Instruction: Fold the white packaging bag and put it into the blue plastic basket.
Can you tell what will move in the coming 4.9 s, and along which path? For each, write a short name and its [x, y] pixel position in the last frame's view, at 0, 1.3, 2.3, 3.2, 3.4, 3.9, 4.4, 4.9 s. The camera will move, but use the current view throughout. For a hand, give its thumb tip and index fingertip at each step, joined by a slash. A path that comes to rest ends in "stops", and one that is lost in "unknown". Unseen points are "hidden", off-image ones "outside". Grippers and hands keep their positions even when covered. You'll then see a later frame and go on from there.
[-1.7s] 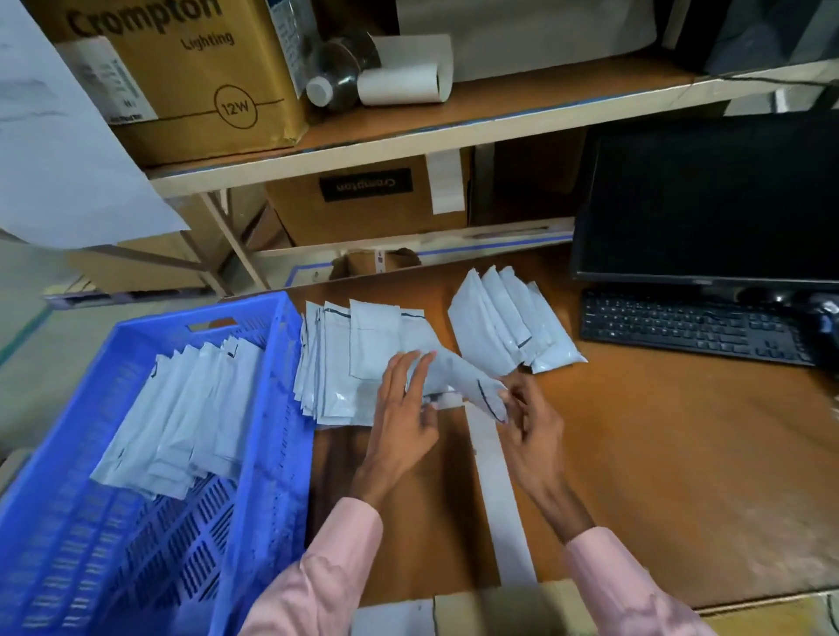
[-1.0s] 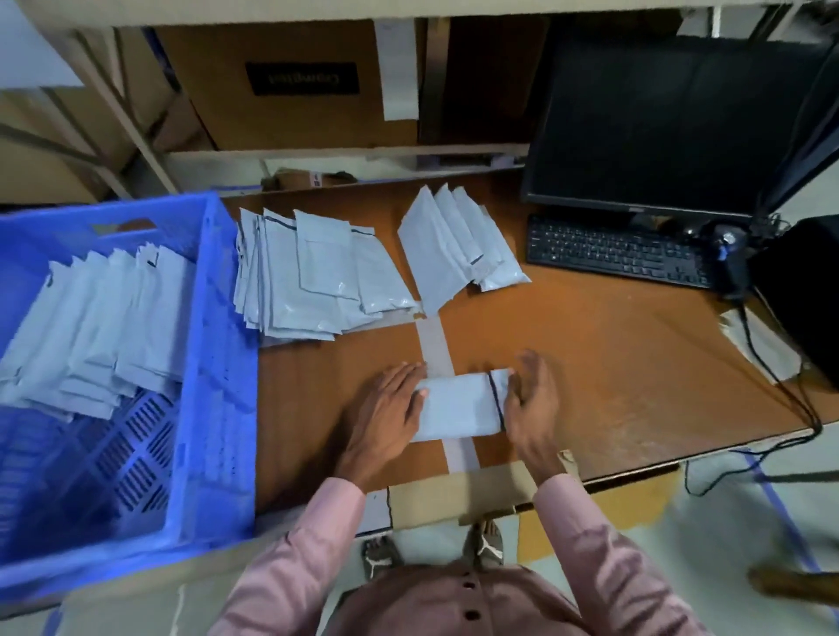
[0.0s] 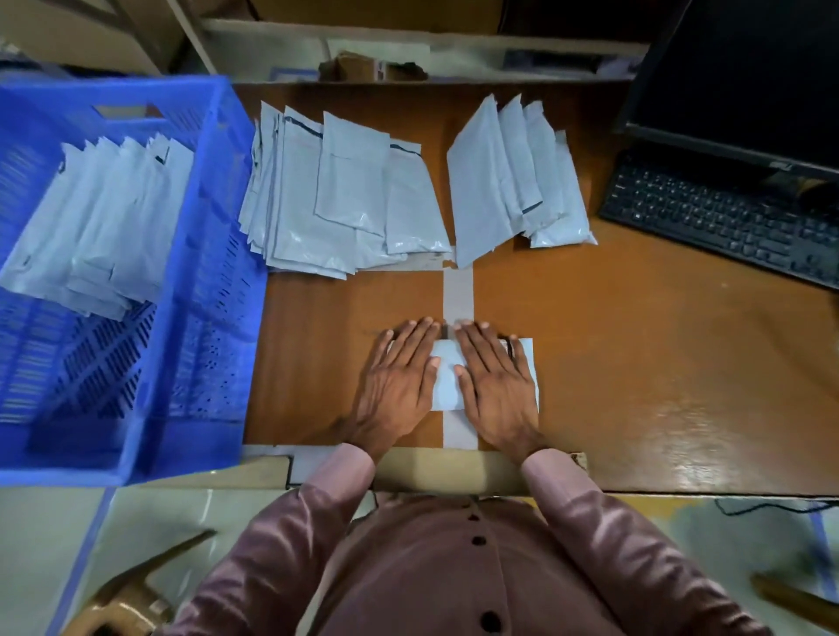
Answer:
white packaging bag with black stripe: [456, 375] [460, 373] [458, 382] [449, 354] [448, 354] [448, 352] [458, 354] [458, 352]
left hand: [430, 358]/[430, 327] [450, 359]/[446, 324] [436, 370]/[443, 327] [427, 343]/[424, 314] [427, 341]/[425, 308] [428, 340]/[423, 305] [446, 341]/[440, 306] [447, 341]/[440, 304]
right hand: [464, 364]/[465, 328] [490, 358]/[489, 326] [471, 379]/[478, 344] [460, 344]/[464, 317] [463, 343]/[462, 311] [462, 340]/[465, 306] [478, 343]/[480, 307] [480, 342]/[485, 308]

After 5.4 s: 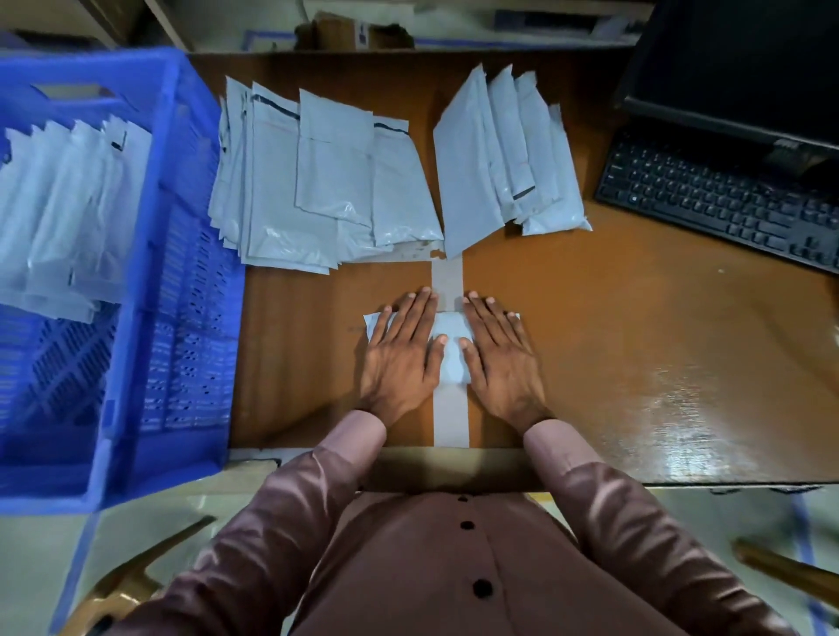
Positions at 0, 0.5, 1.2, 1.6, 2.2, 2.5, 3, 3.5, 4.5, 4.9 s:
white packaging bag with black stripe: [448, 348] [444, 358] [434, 343] [434, 341] [433, 339] [431, 341] [417, 358] [256, 331] [66, 182] [130, 210]
left hand: [438, 337]/[430, 298] [422, 361]/[426, 308] [417, 336]/[411, 300] [418, 334]/[414, 297] [419, 332]/[415, 297] [413, 377]/[421, 321] [377, 366]/[404, 334] [198, 297]/[248, 272] [46, 157]/[93, 154] [112, 178]/[152, 176]
right hand: [469, 338]/[471, 302] [456, 354]/[467, 313] [447, 335]/[454, 299] [449, 332]/[450, 297] [449, 330]/[449, 297] [451, 338]/[457, 309] [437, 400]/[443, 358] [265, 393]/[288, 346] [62, 223]/[85, 198] [111, 234]/[145, 214]

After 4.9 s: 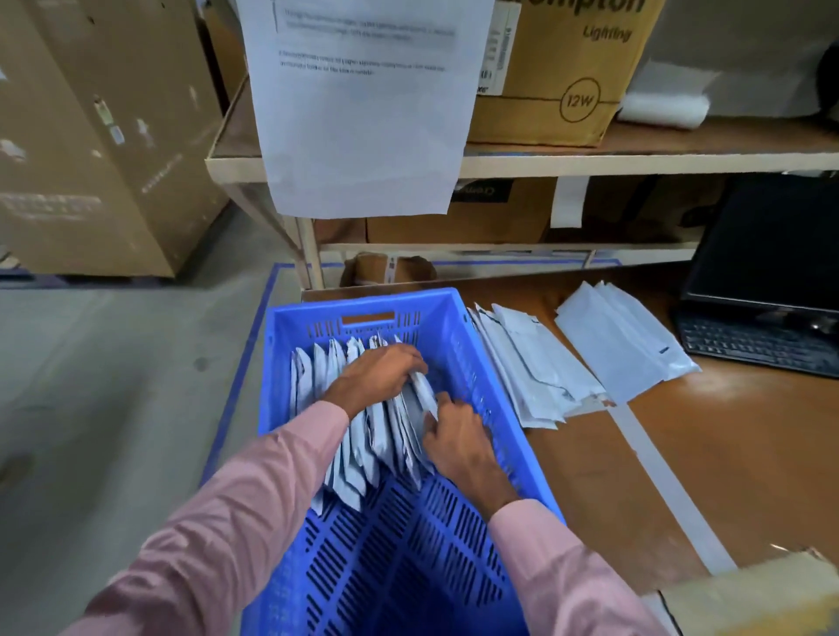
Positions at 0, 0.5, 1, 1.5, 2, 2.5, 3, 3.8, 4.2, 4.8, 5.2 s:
white packaging bag with black stripe: [603, 345] [603, 345] [603, 345] [603, 345] [603, 345] [603, 345] [603, 345] [641, 379] [637, 411] [634, 473] [630, 476]
left hand: [399, 373]/[424, 369] [384, 376]/[416, 374] [403, 370]/[416, 370] [412, 365]/[423, 347] [574, 427]/[574, 388] [695, 488]/[682, 448] [658, 435]/[646, 411] [694, 392]/[689, 384] [669, 419]/[670, 403] [667, 469]/[648, 453] [677, 469]/[647, 441]
right hand: [429, 415]/[440, 397] [413, 417]/[424, 413] [425, 403]/[431, 399] [442, 385]/[446, 365] [638, 429]/[638, 390] [747, 481]/[741, 449] [694, 442]/[688, 417] [699, 428]/[689, 380] [714, 439]/[710, 404] [698, 449]/[681, 424] [699, 474]/[676, 445]

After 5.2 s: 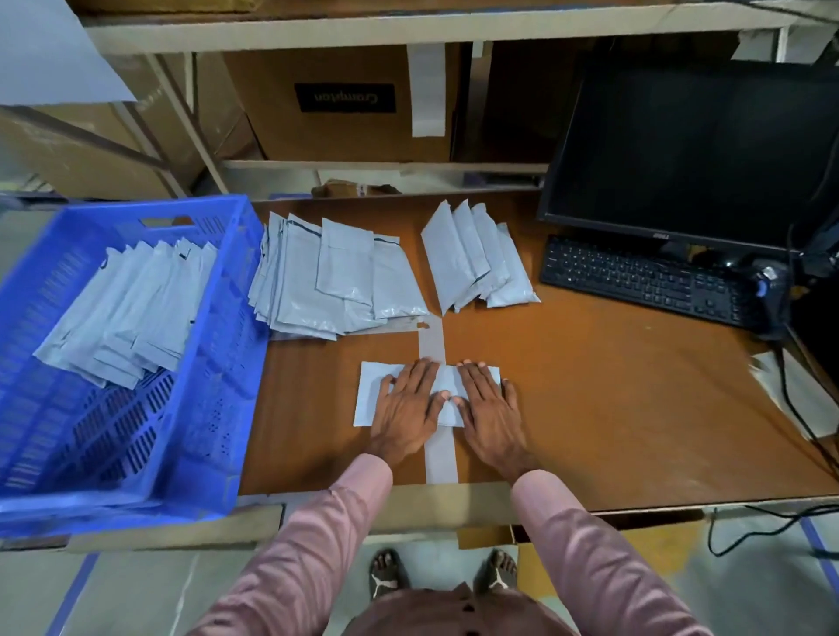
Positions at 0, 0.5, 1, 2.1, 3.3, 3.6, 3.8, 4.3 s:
left hand: [440, 389]/[433, 361] [438, 389]/[430, 356] [440, 388]/[430, 355] [420, 389]/[408, 355] [406, 434]/[416, 408] [431, 397]/[425, 366] stops
right hand: [461, 395]/[464, 369] [462, 393]/[466, 360] [460, 393]/[465, 359] [441, 389]/[445, 353] [460, 422]/[461, 400] [449, 392]/[453, 362] stops

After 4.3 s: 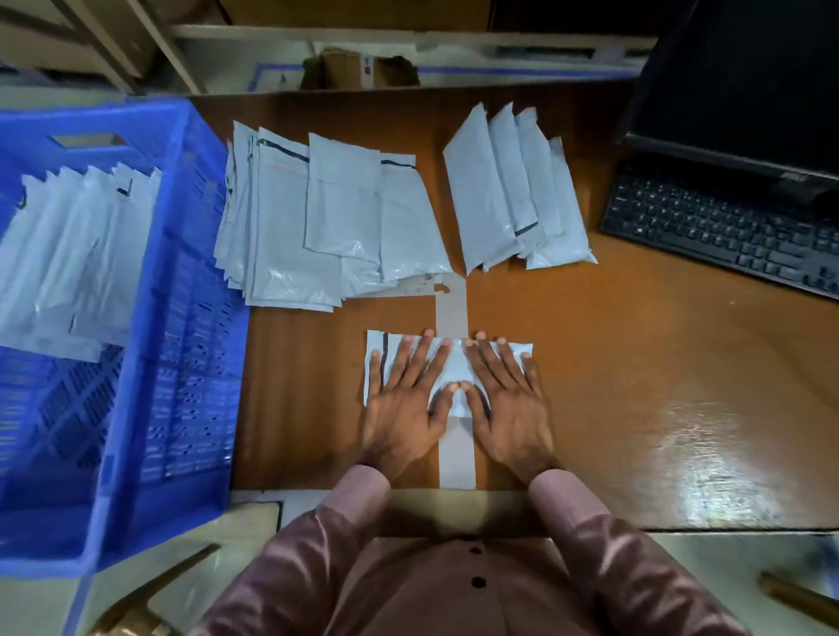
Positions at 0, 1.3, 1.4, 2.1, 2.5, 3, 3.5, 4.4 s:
white packaging bag with black stripe: [450, 375] [446, 377] [444, 377] [438, 453] [311, 493] outside [70, 247] [144, 243]
left hand: [446, 386]/[439, 342] [434, 381]/[422, 336] [434, 384]/[424, 338] [416, 415]/[427, 406] [277, 399]/[315, 405] [20, 260]/[56, 261] [94, 217]/[122, 220] [141, 207]/[178, 207]
right hand: [473, 383]/[478, 343] [473, 384]/[489, 339] [472, 384]/[491, 339] [447, 451]/[456, 444] [333, 482]/[351, 458] [20, 369]/[45, 343] [99, 281]/[105, 259] [149, 284]/[167, 279]

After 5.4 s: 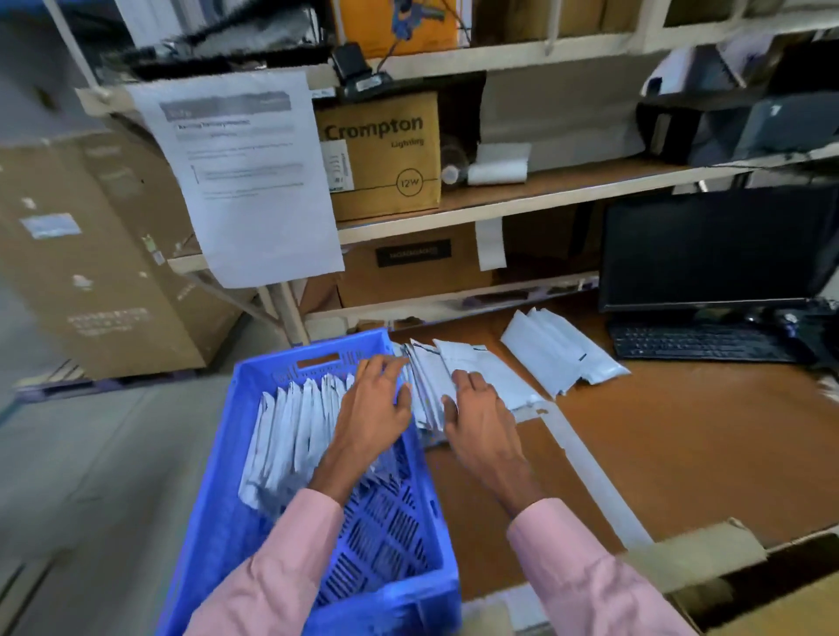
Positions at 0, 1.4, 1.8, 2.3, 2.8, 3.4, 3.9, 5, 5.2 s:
white packaging bag: [539, 351] [540, 351] [531, 347] [537, 382] [568, 381] [565, 470] [563, 478] stops
left hand: [404, 385]/[407, 360] [566, 393]/[557, 376] [567, 369]/[558, 369] [562, 391]/[539, 375] [595, 380]/[570, 356] [588, 448]/[565, 431] [582, 454]/[562, 437] [567, 440]/[548, 430] [556, 457]/[536, 443]
right hand: [450, 398]/[455, 374] [601, 397]/[591, 378] [608, 389]/[596, 372] [583, 402]/[568, 373] [617, 373]/[611, 361] [625, 445]/[619, 428] [601, 451]/[584, 434] [596, 451]/[579, 430] [579, 456]/[562, 438]

